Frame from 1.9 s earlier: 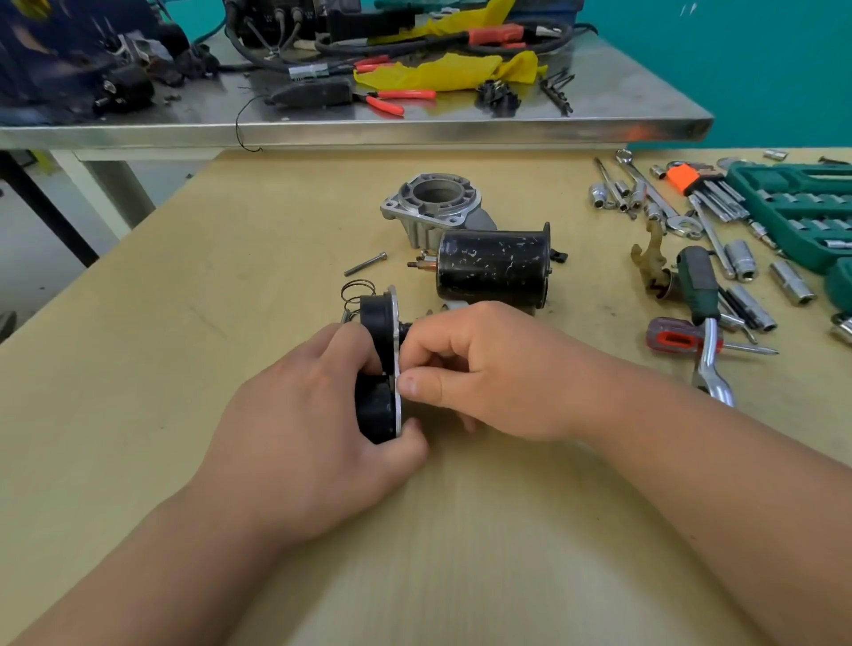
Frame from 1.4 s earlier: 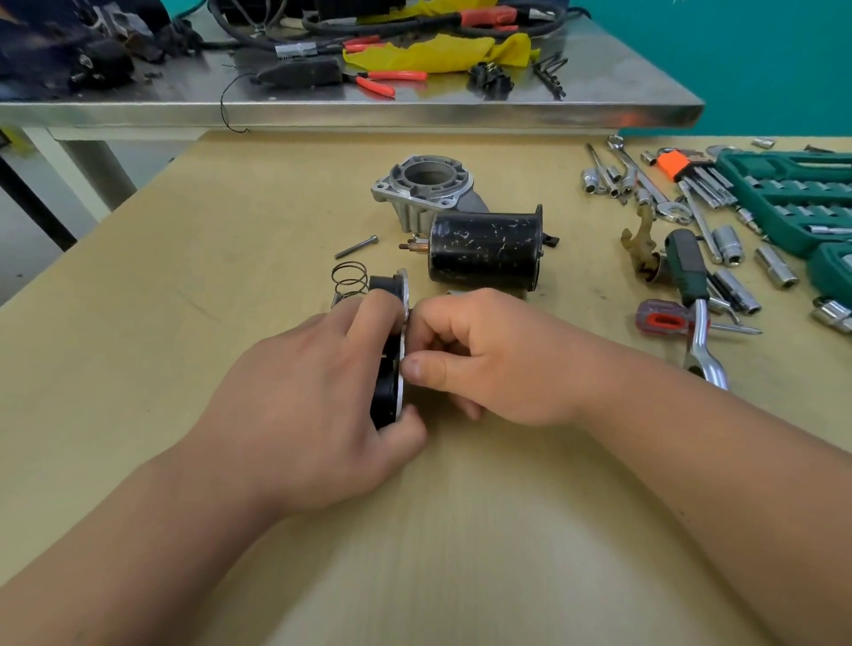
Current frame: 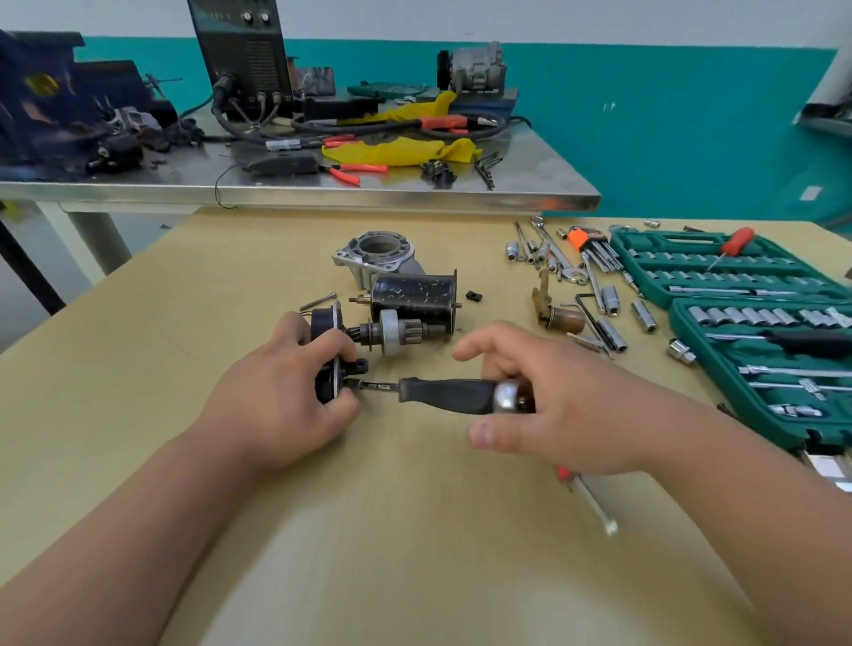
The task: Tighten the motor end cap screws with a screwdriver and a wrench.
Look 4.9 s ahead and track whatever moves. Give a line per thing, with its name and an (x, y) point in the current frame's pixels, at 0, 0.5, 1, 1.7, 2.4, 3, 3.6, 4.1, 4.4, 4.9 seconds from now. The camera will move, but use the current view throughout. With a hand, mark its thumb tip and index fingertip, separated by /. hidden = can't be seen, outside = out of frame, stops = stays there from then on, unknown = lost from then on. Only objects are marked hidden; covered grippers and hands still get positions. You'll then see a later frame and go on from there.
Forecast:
starter drive assembly with pinion and black solenoid: (338, 349) (333, 349) (335, 347) (341, 349) (330, 348) (314, 331) (324, 339) (324, 341) (318, 342) (314, 345)
green-handled ratchet with black screwdriver attached: (469, 396) (472, 333) (474, 281) (362, 495) (368, 480) (435, 282) (502, 313) (493, 317) (478, 334) (482, 322)
stubby red screwdriver: (575, 485) (513, 557) (513, 557) (517, 426) (519, 338) (438, 273) stops
left hand: (349, 392)/(350, 360) (347, 382)/(345, 351) (349, 382)/(349, 349) (355, 383)/(351, 349) (343, 385)/(351, 352) (337, 367)/(337, 343) (339, 376)/(344, 349) (338, 378)/(346, 350) (327, 375)/(338, 346) (319, 375)/(334, 349)
right hand: (459, 433)/(452, 366) (519, 341)/(476, 317) (538, 331)/(501, 239) (423, 598)/(413, 567) (415, 488)/(345, 498) (443, 281)/(426, 226) (505, 281)/(508, 292) (498, 285)/(501, 298) (485, 308)/(499, 310) (496, 298)/(501, 302)

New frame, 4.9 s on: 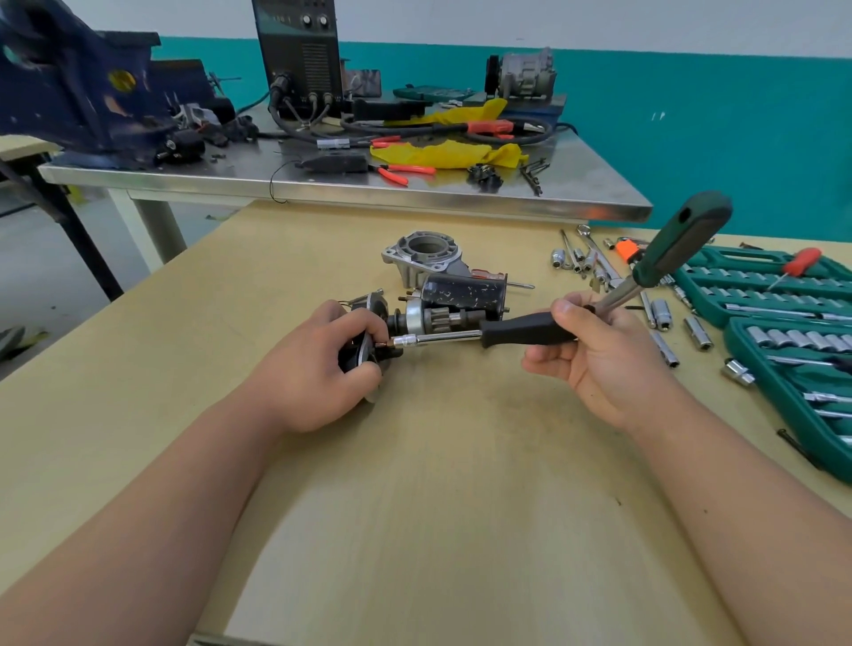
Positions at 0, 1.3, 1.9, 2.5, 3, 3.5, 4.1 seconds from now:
green-handled ratchet with black screwdriver attached: (538, 328) (528, 381) (547, 358) (550, 363) (542, 353) (540, 359) (532, 352)
left hand: (372, 368)/(387, 344) (361, 373)/(378, 351) (362, 378)/(376, 349) (378, 372)/(382, 357) stops
right hand: (550, 304)/(555, 309) (527, 402)/(515, 367) (540, 380)/(548, 345) (559, 302)/(545, 352) (545, 344)/(541, 340) (540, 354)/(533, 337) (534, 344)/(524, 330)

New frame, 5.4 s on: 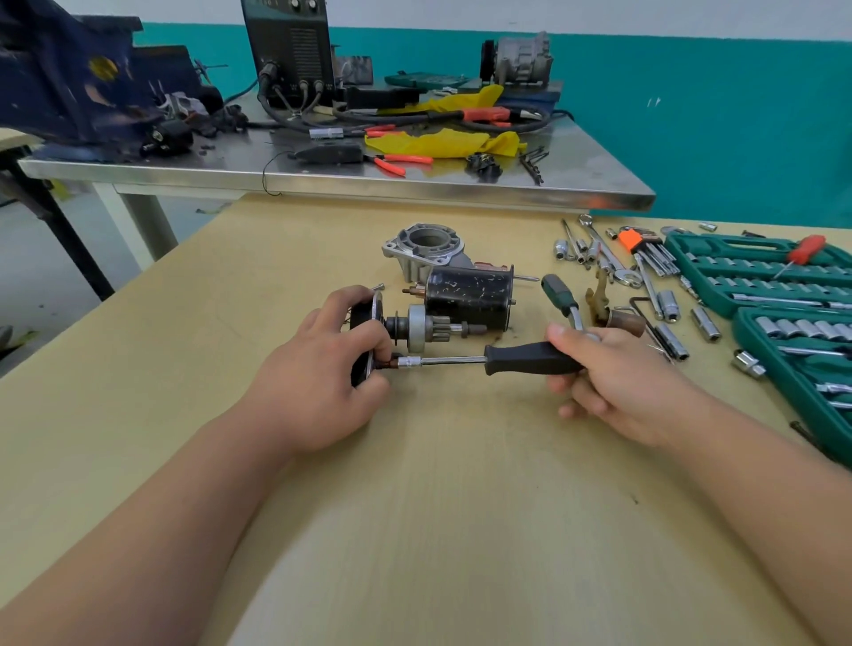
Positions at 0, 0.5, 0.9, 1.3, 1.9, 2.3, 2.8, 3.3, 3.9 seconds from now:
starter drive assembly with pinion and black solenoid: (371, 341) (370, 340) (369, 339) (368, 338) (368, 338) (369, 339) (363, 338) (358, 335) (348, 332)
green-handled ratchet with black screwdriver attached: (546, 357) (545, 355) (556, 355) (559, 368) (558, 360) (559, 360) (550, 367) (547, 367) (528, 392)
left hand: (374, 377)/(382, 365) (373, 376)/(381, 365) (380, 369)/(380, 367) (381, 371)/(379, 368) (376, 376)/(377, 368) (376, 375)/(381, 367) (367, 374)/(376, 363) (365, 373)/(372, 365) (354, 371)/(357, 360)
right hand: (540, 330)/(532, 349) (545, 351)/(535, 321) (571, 311)/(542, 333) (578, 325)/(551, 342) (571, 349)/(547, 337) (574, 342)/(560, 340) (563, 325)/(551, 359) (567, 338)/(554, 347) (545, 346)/(526, 392)

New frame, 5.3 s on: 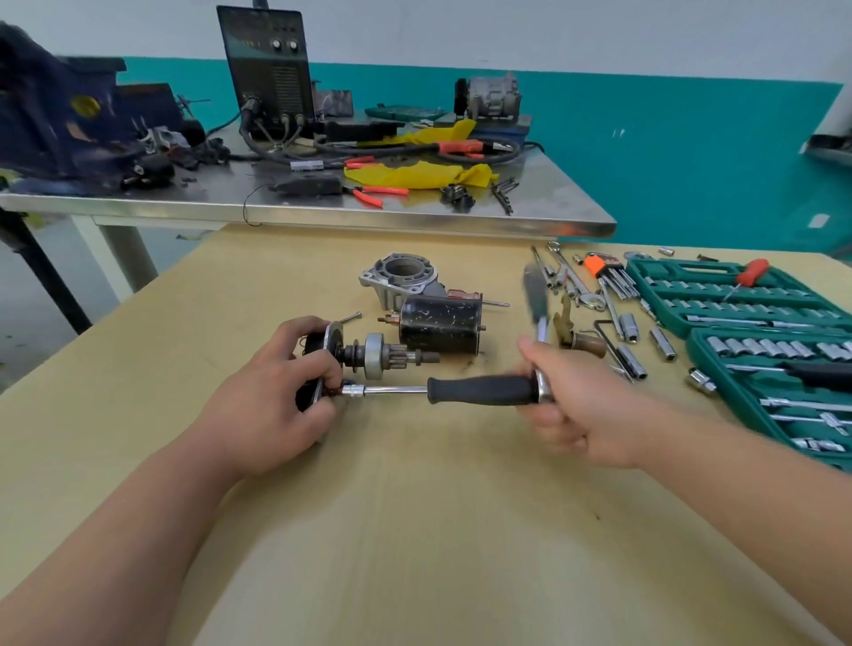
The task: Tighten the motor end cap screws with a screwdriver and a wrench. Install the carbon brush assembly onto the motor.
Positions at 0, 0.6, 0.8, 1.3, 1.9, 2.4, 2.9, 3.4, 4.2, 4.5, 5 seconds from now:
starter drive assembly with pinion and black solenoid: (326, 365) (334, 367) (329, 367) (335, 370) (335, 373) (346, 373) (342, 374) (326, 377) (346, 389) stops
green-handled ratchet with black screwdriver attached: (501, 390) (510, 389) (506, 390) (509, 391) (513, 380) (520, 394) (517, 383) (577, 384) (536, 384) (566, 364) (566, 364)
wire coil spring: hidden hidden hidden hidden hidden hidden hidden hidden (342, 330) (335, 293) (394, 292)
left hand: (327, 401)/(328, 394) (333, 409)/(339, 397) (331, 406)/(335, 397) (340, 412)/(343, 402) (341, 407)/(341, 404) (348, 412)/(354, 400) (337, 390)/(342, 390) (342, 401)/(353, 357) (340, 314)/(337, 320) (324, 271)/(327, 285) (442, 302)/(450, 286)
right hand: (514, 343)/(492, 383) (522, 354)/(508, 364) (520, 347)/(499, 394) (533, 338)/(515, 366) (522, 335)/(513, 376) (539, 354)/(525, 369) (532, 328)/(509, 385) (583, 333)/(573, 366) (533, 326)/(534, 328) (444, 335)/(448, 310) (568, 297)/(581, 299)

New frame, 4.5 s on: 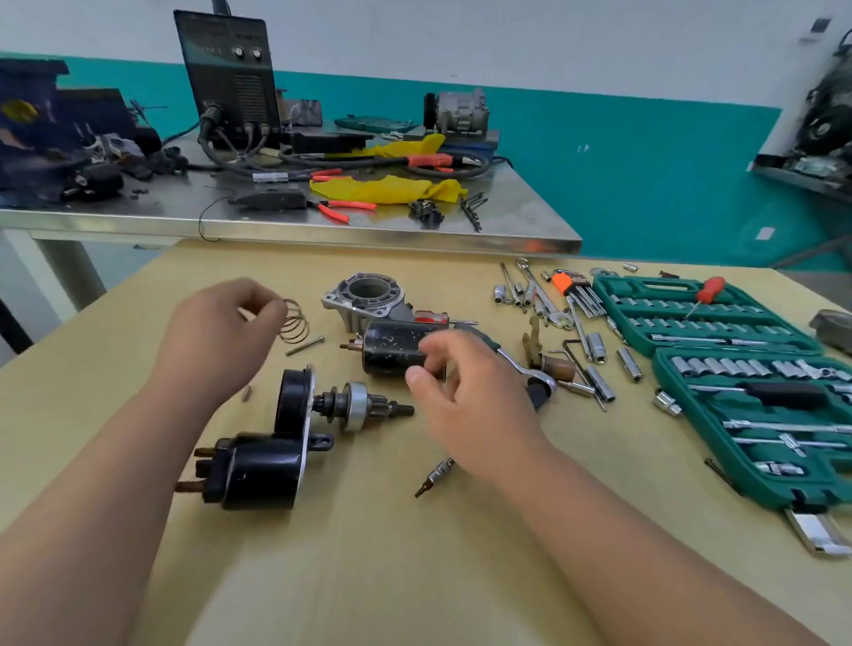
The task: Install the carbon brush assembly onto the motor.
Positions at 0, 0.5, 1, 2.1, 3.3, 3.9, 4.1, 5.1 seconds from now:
starter drive assembly with pinion and black solenoid: (290, 437) (290, 437) (290, 437) (290, 437) (290, 441) (391, 450) (411, 452) (406, 451)
wire coil spring: (292, 321) (354, 321) (427, 321) hidden hidden hidden hidden hidden
copper plunger with tan fork lever: (546, 360) (543, 354) (469, 360) (452, 393) (513, 380) (505, 393) (486, 389) (438, 417)
left hand: (278, 298)/(282, 313) (406, 332)/(414, 314) (457, 309)/(482, 331) (408, 340)/(448, 324) (388, 414)/(348, 397) (371, 320)/(374, 345) (383, 337)/(378, 364) (387, 379)/(354, 353)
right hand: (407, 368)/(412, 340) (536, 320)/(549, 321) (436, 339)/(455, 368) (462, 349)/(458, 341) (493, 343)/(477, 359) (437, 359)/(425, 355) (431, 354)/(419, 360) (440, 399)/(409, 358)

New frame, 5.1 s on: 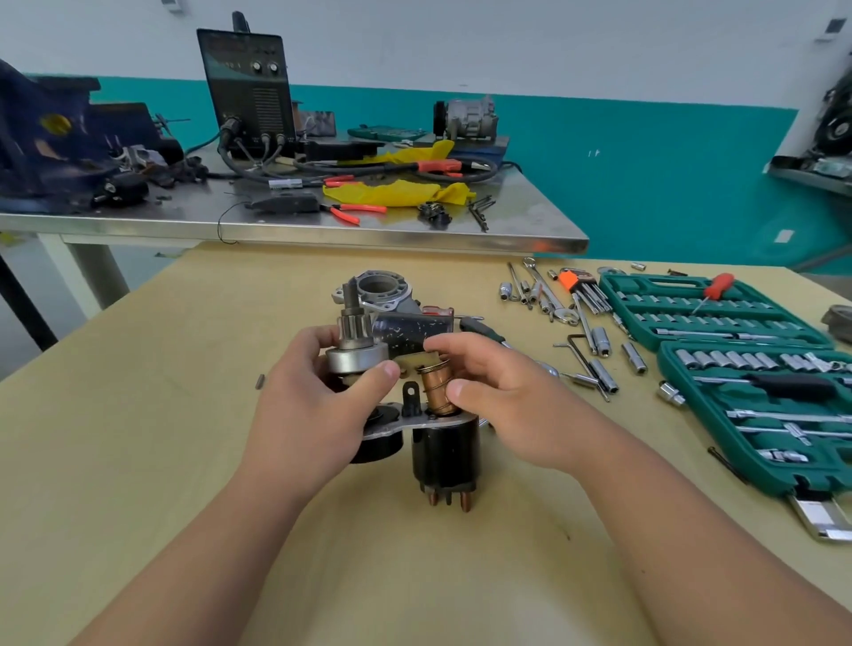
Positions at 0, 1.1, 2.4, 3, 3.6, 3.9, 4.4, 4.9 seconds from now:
starter drive assembly with pinion and black solenoid: (406, 421) (406, 401) (413, 401) (423, 401) (468, 378) (571, 319) (521, 357) (479, 392)
copper plunger with tan fork lever: (433, 380) (433, 372) (433, 352) (453, 370) (506, 361) (606, 315) (555, 349) (510, 372)
small metal pin: (260, 381) (260, 381) (260, 381) (260, 381) (260, 381) (260, 381) (321, 363) (391, 343)
left hand: (391, 360)/(360, 337) (392, 359)/(383, 291) (401, 351)/(394, 294) (414, 344)/(409, 288) (412, 267)/(438, 257) (389, 353)/(393, 337) (265, 377)/(251, 385) (391, 344)/(398, 358)
right hand: (442, 381)/(412, 341) (397, 423)/(414, 328) (426, 355)/(410, 330) (422, 461)/(421, 324) (460, 404)/(492, 335) (569, 329)/(598, 294) (518, 359)/(544, 317) (471, 401)/(489, 350)

